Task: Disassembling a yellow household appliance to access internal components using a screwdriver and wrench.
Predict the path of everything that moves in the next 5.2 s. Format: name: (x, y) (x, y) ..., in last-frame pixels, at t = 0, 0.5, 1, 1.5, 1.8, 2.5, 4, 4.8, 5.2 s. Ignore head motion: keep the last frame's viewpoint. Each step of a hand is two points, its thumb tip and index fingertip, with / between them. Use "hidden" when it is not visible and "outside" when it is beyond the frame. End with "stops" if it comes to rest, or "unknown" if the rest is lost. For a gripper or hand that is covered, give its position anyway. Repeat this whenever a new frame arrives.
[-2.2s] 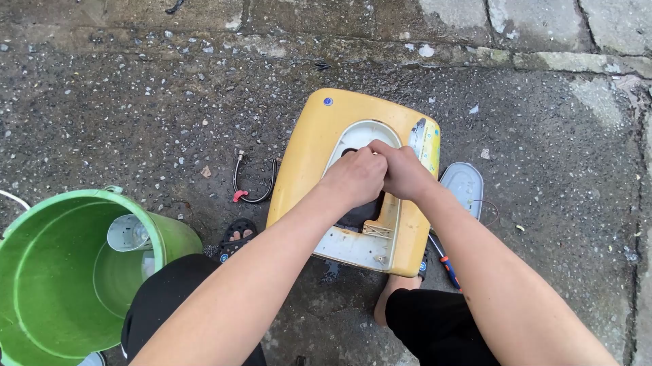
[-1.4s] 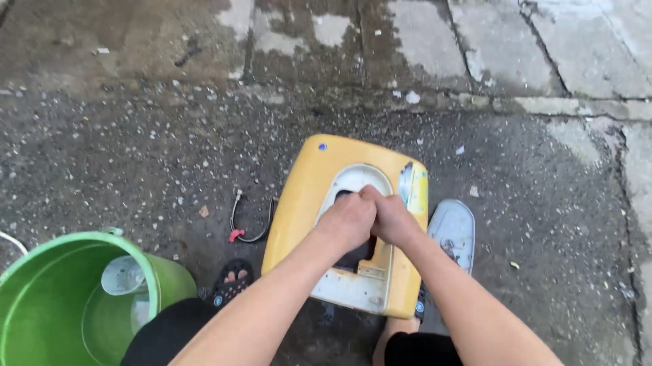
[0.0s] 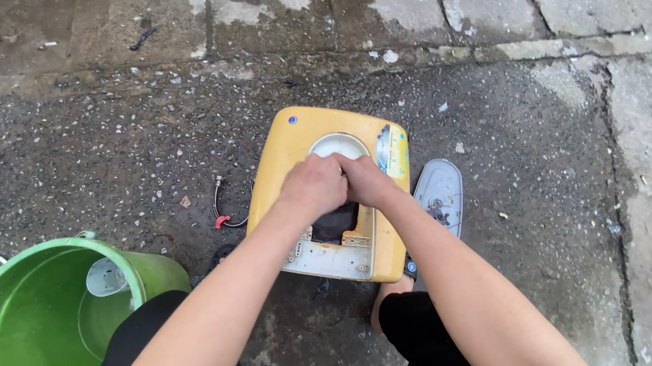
left hand: (341, 173)/(337, 178) (349, 169)/(332, 179) (343, 173)/(331, 184) (337, 179)/(327, 187) (339, 182)/(331, 188) (335, 168)/(327, 178) (333, 180)/(331, 191) stops
right hand: (344, 187)/(332, 172) (346, 187)/(336, 181) (347, 187)/(347, 189) (348, 188)/(351, 194) (348, 191)/(352, 192) (349, 185)/(353, 188) (352, 191)/(353, 196) stops

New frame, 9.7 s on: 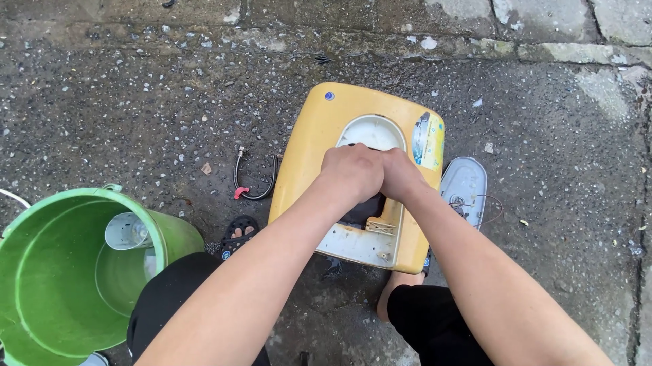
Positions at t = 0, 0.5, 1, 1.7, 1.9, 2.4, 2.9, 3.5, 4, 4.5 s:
left hand: (372, 165)/(363, 176) (373, 162)/(368, 178) (372, 143)/(364, 171) (377, 158)/(371, 172) (381, 156)/(373, 170) (381, 156)/(377, 169) (382, 168)/(374, 175) (380, 157)/(363, 164) (379, 163)/(370, 174) (379, 158)/(372, 175)
right hand: (378, 179)/(380, 179) (376, 174)/(378, 173) (383, 169)/(385, 169) (376, 170)/(378, 169) (375, 170)/(377, 169) (376, 169)/(377, 169) (376, 162)/(377, 162) (377, 177)/(380, 177) (382, 180)/(385, 182) (377, 174)/(381, 178)

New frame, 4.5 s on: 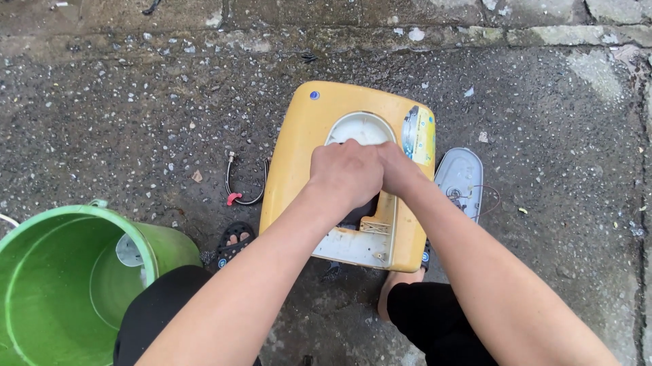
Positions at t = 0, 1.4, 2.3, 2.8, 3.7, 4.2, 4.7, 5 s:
left hand: (368, 155)/(361, 173) (365, 159)/(360, 172) (374, 149)/(357, 162) (371, 165)/(361, 178) (362, 145)/(346, 160) (369, 163)/(356, 175) (364, 164)/(354, 178) (370, 147)/(351, 162)

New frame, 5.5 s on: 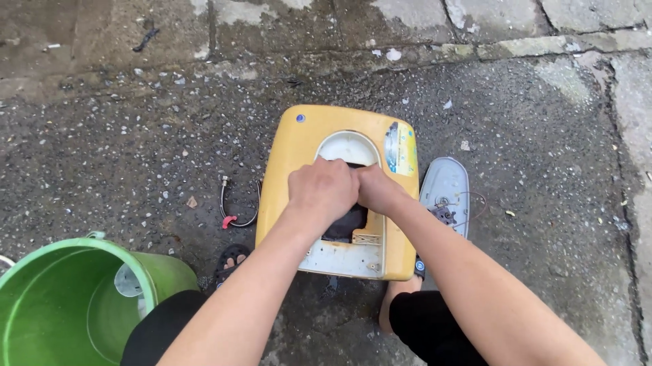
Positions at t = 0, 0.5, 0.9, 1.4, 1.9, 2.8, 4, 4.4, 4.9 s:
left hand: (348, 172)/(336, 185) (329, 162)/(322, 175) (330, 166)/(320, 179) (339, 168)/(328, 181) (343, 170)/(336, 181) (341, 170)/(334, 182) (339, 168)/(334, 180) (342, 163)/(334, 178) (351, 170)/(339, 181)
right hand: (358, 188)/(363, 193) (358, 187)/(373, 139) (360, 180)/(380, 137) (347, 192)/(346, 181) (359, 184)/(361, 189) stops

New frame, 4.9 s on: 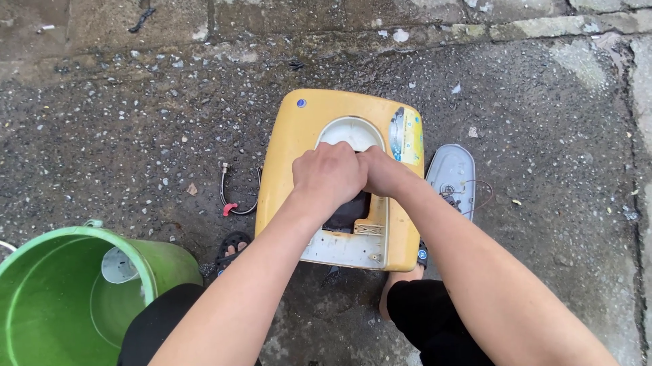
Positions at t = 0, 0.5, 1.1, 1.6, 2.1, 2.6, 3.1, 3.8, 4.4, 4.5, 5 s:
left hand: (354, 157)/(340, 169) (347, 155)/(339, 167) (347, 152)/(339, 167) (346, 150)/(338, 163) (354, 150)/(339, 166) (355, 152)/(344, 169) (347, 157)/(338, 171) (359, 152)/(343, 168) (343, 148)/(327, 156) (350, 151)/(333, 159) (357, 149)/(347, 159)
right hand: (363, 177)/(360, 178) (364, 178)/(363, 180) (361, 174)/(362, 179) (361, 177)/(362, 180) (362, 182)/(359, 178) (360, 179)/(359, 177) (360, 179)/(361, 178) (360, 172)/(362, 172) (350, 173)/(354, 175) (357, 174)/(361, 176) (357, 175)/(360, 175)

